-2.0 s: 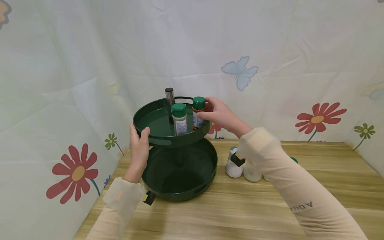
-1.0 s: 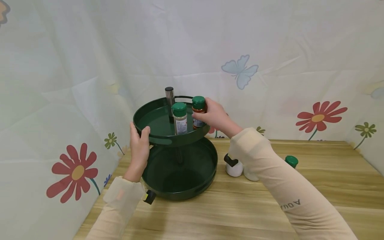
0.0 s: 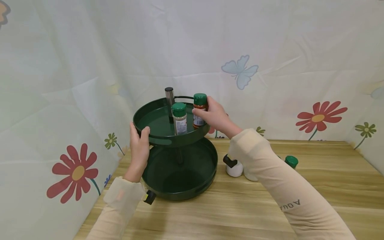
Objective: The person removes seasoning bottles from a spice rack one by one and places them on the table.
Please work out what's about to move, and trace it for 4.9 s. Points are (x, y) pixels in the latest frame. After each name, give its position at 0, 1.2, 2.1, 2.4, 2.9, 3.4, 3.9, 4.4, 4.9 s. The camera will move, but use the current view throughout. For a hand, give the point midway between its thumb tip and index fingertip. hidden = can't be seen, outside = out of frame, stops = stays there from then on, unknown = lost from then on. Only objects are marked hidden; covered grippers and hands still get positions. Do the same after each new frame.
green-capped red spice bottle: (200, 110) (202, 105) (214, 106) (220, 108) (226, 116) (234, 124) (241, 130) (247, 136) (256, 140)
right hand: (199, 107) (202, 101) (213, 102) (218, 104) (225, 111) (233, 118) (238, 124) (245, 130) (253, 134)

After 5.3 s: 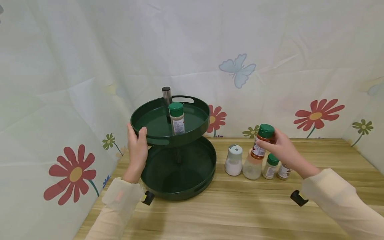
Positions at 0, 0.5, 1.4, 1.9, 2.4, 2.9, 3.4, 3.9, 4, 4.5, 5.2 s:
green-capped red spice bottle: (262, 141) (272, 143) (292, 144) (301, 144) (308, 146) (312, 149) (311, 154) (309, 159) (308, 160) (305, 163) (303, 166)
right hand: (259, 135) (269, 137) (289, 139) (298, 139) (304, 141) (309, 145) (308, 150) (307, 154) (306, 154) (303, 158) (299, 161)

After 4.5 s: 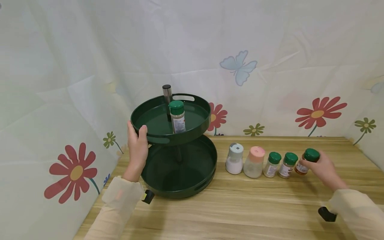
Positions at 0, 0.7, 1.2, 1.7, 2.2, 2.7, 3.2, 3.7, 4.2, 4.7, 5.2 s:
green-capped red spice bottle: (307, 162) (305, 164) (302, 165) (301, 165) (300, 166) (298, 165) (292, 166) stops
right hand: (304, 156) (300, 160) (300, 162) (300, 161) (301, 159) (302, 157) (301, 153) (301, 149) (296, 145) (289, 143) (280, 141)

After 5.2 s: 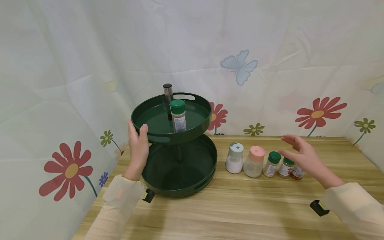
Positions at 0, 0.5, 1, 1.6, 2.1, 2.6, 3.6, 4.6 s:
right hand: (281, 141) (272, 139) (263, 137) (255, 133) (248, 129) (240, 126) (214, 115) (197, 110)

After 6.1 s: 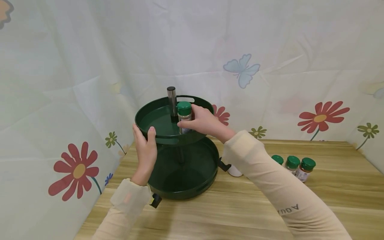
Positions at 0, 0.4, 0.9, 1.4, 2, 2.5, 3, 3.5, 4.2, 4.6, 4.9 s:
green-capped beige spice bottle: (185, 118) (185, 118) (185, 118) (187, 116) (190, 112) (192, 109) (193, 106) (200, 105) (215, 112) (224, 117) (231, 122)
right hand: (186, 120) (186, 120) (187, 119) (187, 115) (189, 109) (191, 105) (192, 102) (198, 102) (213, 111) (222, 114) (228, 119)

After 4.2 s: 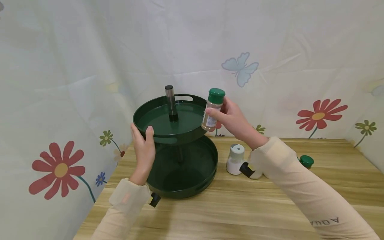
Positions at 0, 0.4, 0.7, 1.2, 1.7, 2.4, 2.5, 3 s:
green-capped beige spice bottle: (213, 109) (222, 114) (229, 119) (241, 125) (254, 128) (270, 131) (274, 132) (289, 136)
right hand: (211, 108) (220, 111) (227, 116) (238, 122) (250, 125) (266, 128) (270, 129) (283, 133)

